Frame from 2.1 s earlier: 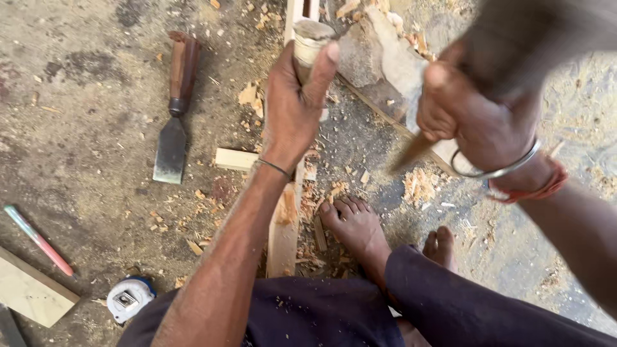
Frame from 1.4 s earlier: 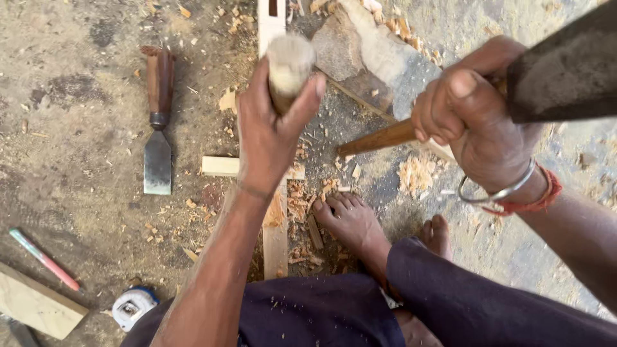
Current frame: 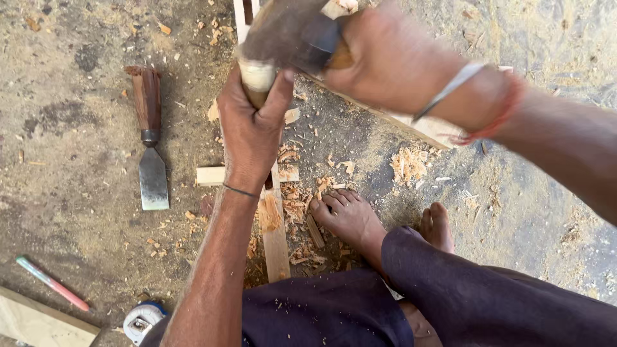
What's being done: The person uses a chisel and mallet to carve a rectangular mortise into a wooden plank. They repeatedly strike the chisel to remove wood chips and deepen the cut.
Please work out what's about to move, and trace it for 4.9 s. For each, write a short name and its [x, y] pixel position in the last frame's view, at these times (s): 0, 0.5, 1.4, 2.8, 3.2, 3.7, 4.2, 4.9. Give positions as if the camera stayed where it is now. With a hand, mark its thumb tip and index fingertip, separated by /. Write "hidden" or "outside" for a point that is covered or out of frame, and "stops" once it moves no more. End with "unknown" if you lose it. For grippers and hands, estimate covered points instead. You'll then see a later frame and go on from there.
chisel with pale round wooden handle: [257, 89] [249, 67] [231, 77] [291, 245] [299, 242] [270, 255] [275, 242] [286, 236]
adze-style hammer with iron head and wooden handle: [318, 43] [460, 65] [506, 62] [418, 186] [387, 264] [406, 241] [376, 268] [360, 259]
left hand: [287, 75]/[279, 73] [280, 43]/[277, 55] [218, 30]/[251, 56] [316, 231]/[299, 220] [323, 238]/[304, 212] [282, 239]/[265, 228] [302, 239]/[272, 219] [304, 246]/[293, 213]
right hand: [328, 210]/[316, 200] [331, 215]/[318, 202] [337, 209]/[323, 199] [332, 216]/[318, 193] [378, 242]/[358, 230] [363, 230]/[359, 220] [386, 277]/[358, 248] [367, 271]/[336, 243]

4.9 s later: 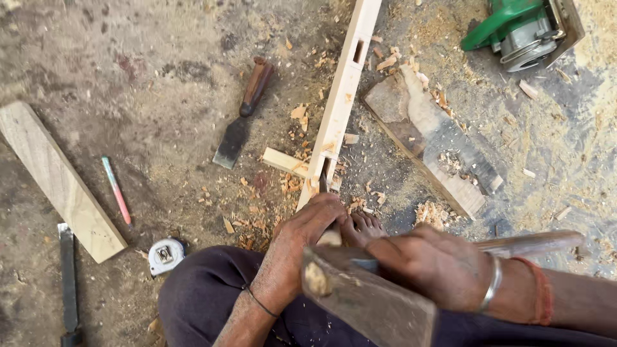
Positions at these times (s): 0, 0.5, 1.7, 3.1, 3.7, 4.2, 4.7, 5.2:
chisel with pale round wooden handle: [329, 229] [317, 236] [317, 226] [307, 211] [322, 166] [318, 158] [330, 144] [354, 79]
adze-style hammer with iron head and wooden handle: [381, 275] [375, 300] [409, 284] [471, 229] [430, 188] [402, 162] [435, 180] [444, 142]
left hand: [340, 244]/[342, 212] [337, 235]/[334, 214] [331, 235]/[336, 206] [325, 207]/[324, 187] [344, 181]/[340, 145] [339, 163]/[341, 133] [342, 158]/[342, 119] [362, 100]/[351, 76]
right hand: [384, 288]/[364, 254] [382, 291]/[375, 274] [375, 274]/[364, 253] [345, 230]/[336, 211] [351, 221]/[346, 206] [388, 186]/[365, 177] [364, 205]/[332, 212] [402, 173]/[406, 149]

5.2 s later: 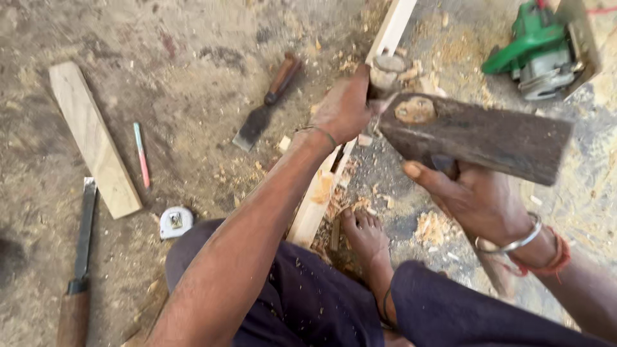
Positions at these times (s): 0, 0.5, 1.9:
chisel with pale round wooden handle: [380, 85] [355, 151] [368, 132]
adze-style hammer with iron head and wooden handle: [458, 154] [483, 190] [459, 197]
left hand: [384, 104]/[377, 82] [364, 161]/[364, 121] [372, 139]/[368, 115]
right hand: [414, 179]/[421, 157] [372, 218]/[375, 198] [347, 233]/[344, 215]

